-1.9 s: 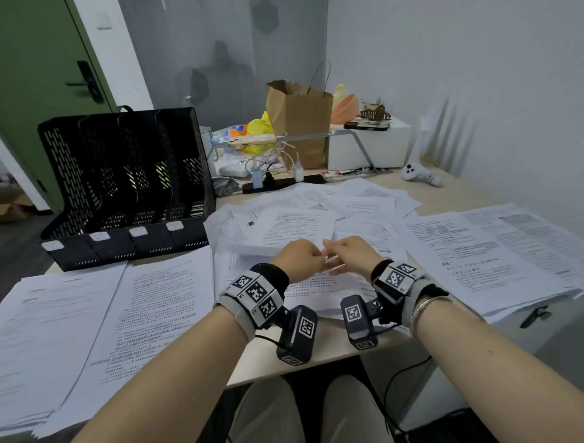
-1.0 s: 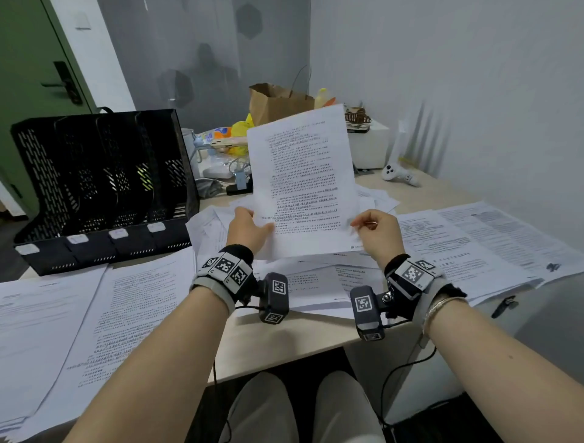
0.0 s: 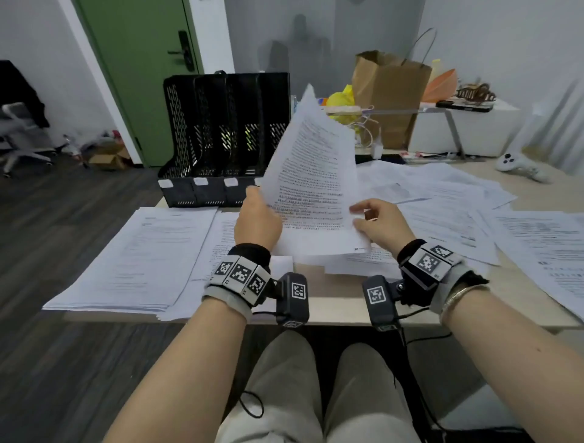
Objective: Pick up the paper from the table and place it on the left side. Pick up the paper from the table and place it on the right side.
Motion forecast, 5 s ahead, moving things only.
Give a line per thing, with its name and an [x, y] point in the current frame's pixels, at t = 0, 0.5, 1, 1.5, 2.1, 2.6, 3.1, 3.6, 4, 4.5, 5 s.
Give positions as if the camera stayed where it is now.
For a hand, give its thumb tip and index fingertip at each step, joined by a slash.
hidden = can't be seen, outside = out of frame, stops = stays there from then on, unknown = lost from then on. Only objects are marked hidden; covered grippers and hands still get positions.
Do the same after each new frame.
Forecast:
white sheet with dense single-column text: [313, 183] [249, 200] [239, 248] [244, 247] stops
white sheet with two text columns and a small dark picture: [401, 183] [401, 183] [401, 183] [401, 183] [401, 183] [365, 178] [375, 198] [384, 215] [375, 208] [369, 150] [439, 134]
left hand: [266, 210]/[265, 198] [206, 225]/[205, 211] [204, 238]/[187, 219] [251, 237]/[239, 226] [319, 226]/[316, 212] [322, 242]/[320, 225] [331, 185]/[320, 204] [352, 232]/[340, 223] [326, 219]/[344, 214] [318, 212]/[333, 204] [370, 203]/[391, 187]
right hand: [355, 220]/[348, 208] [301, 223]/[301, 209] [280, 259]/[283, 244] [306, 235]/[310, 238] [325, 227]/[328, 215] [347, 207]/[351, 193] [422, 191]/[415, 225] [415, 230]/[426, 238] [404, 238]/[397, 231] [416, 218]/[401, 208] [460, 221]/[453, 210]

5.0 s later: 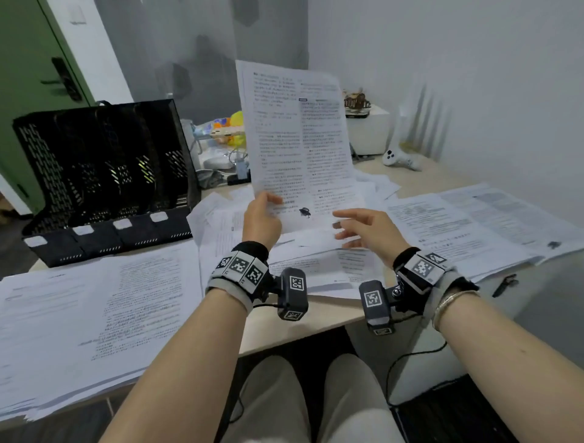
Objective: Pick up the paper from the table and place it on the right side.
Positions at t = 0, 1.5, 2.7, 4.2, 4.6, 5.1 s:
white sheet with two text columns and a small dark picture: [299, 151] [513, 199] [516, 218] stops
white worksheet with title and gray headings: [340, 219] [340, 219] [340, 219] [337, 212] [311, 241] [302, 222]
left hand: [264, 221]/[280, 202] [476, 271]/[453, 243] [429, 232]/[417, 221] [314, 227]/[307, 229] [264, 237]/[255, 241] [243, 178]/[248, 185]
right hand: [341, 223]/[333, 214] [559, 238]/[543, 226] [479, 216]/[477, 208] [356, 247]/[361, 237] [349, 229]/[352, 220] [326, 195]/[322, 157]

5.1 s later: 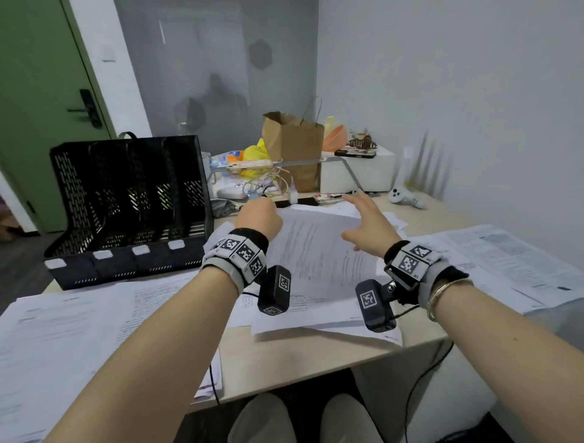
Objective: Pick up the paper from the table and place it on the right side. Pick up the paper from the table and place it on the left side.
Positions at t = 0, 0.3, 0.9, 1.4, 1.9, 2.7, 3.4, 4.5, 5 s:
white worksheet with title and gray headings: [318, 256] [319, 232] [343, 193] [352, 234] [332, 235] [221, 243] [96, 269] [50, 347] [37, 355]
left hand: [266, 213]/[269, 219] [277, 194]/[265, 164] [296, 213]/[287, 207] [309, 235]/[310, 216] [294, 245]/[295, 216] [169, 269]/[163, 239] outside [31, 372]/[15, 368] [131, 293]/[123, 284]
right hand: [344, 232]/[341, 197] [356, 225]/[356, 231] [385, 211]/[380, 222] [370, 280]/[371, 276] [367, 282]/[363, 275] [267, 274]/[266, 265] [147, 291]/[143, 288] [87, 347]/[87, 340] [165, 291]/[164, 289]

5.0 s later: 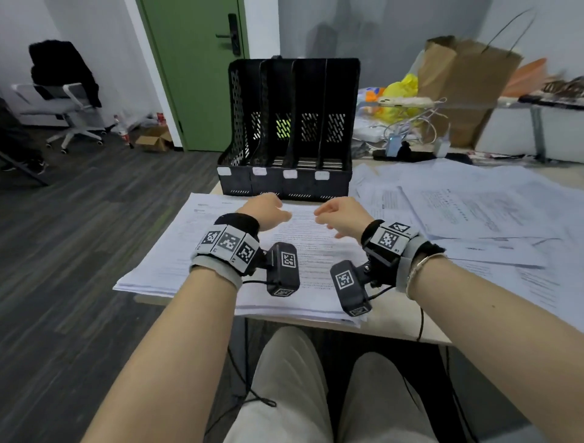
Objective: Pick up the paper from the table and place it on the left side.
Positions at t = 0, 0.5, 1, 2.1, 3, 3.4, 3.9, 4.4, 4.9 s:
white sheet with mixed text and bold lines: [465, 212] [465, 212] [465, 212] [499, 245] [511, 155] outside outside outside outside
left hand: [291, 211]/[281, 202] [387, 222]/[379, 212] [415, 257]/[421, 250] [469, 257]/[456, 250] [443, 187]/[444, 197] [549, 218]/[541, 160] outside outside outside
right hand: [318, 217]/[314, 215] [408, 241]/[405, 229] [424, 240]/[435, 222] [569, 277]/[569, 287] [551, 250]/[553, 233] outside outside outside outside

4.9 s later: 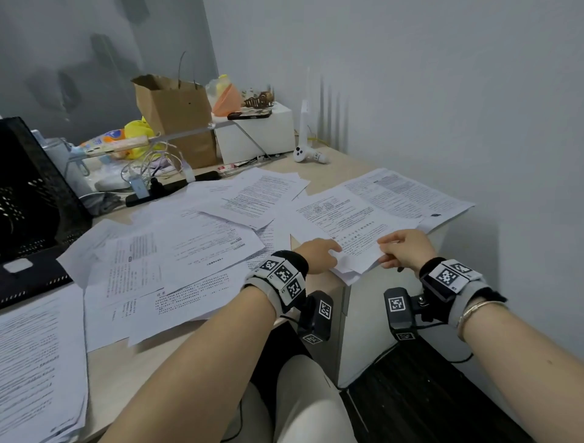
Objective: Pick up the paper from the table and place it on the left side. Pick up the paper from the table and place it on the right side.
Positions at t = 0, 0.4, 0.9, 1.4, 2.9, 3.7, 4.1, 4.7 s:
white sheet with mixed text and bold lines: [347, 224] [335, 224] [320, 228] stops
white sheet with dense single-column text: [255, 196] [255, 196] [255, 196] [255, 196] [226, 224] [182, 172] [96, 212] outside
left hand: [330, 261]/[337, 250] [327, 264]/[336, 257] [240, 242]/[245, 231] [196, 281]/[191, 260] [186, 250]/[189, 249] [117, 224]/[132, 232] [26, 270]/[8, 242] outside
right hand: [383, 248]/[378, 245] [371, 228]/[379, 232] [285, 215]/[286, 218] [230, 240]/[239, 241] [266, 255]/[268, 249] [232, 234]/[246, 216] [183, 261]/[170, 251] [43, 349]/[49, 324]

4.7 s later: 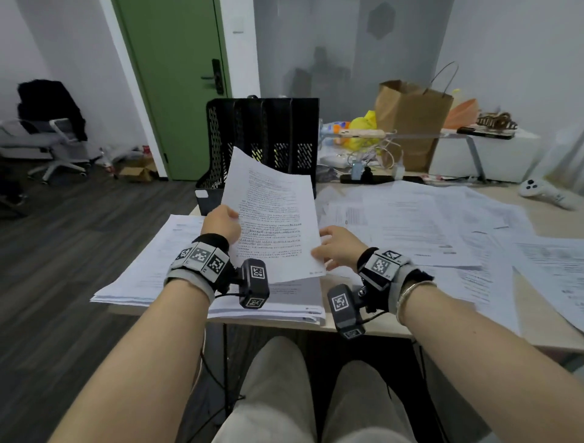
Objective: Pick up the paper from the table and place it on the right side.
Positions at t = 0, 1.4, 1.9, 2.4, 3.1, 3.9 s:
white sheet with dense single-column text: [272, 219] [267, 254] stops
white worksheet with title and gray headings: [415, 228] [415, 228] [415, 228] [416, 225] [437, 195] [461, 145]
left hand: [228, 224]/[233, 217] [333, 226]/[331, 231] [383, 244]/[372, 232] [375, 249]/[372, 247] [404, 218]/[393, 192] [398, 151]/[407, 147]
right hand: [313, 254]/[313, 240] [388, 253]/[389, 250] [453, 262]/[458, 257] [462, 250]/[473, 239] [501, 204]/[489, 197] [524, 139]/[565, 115]

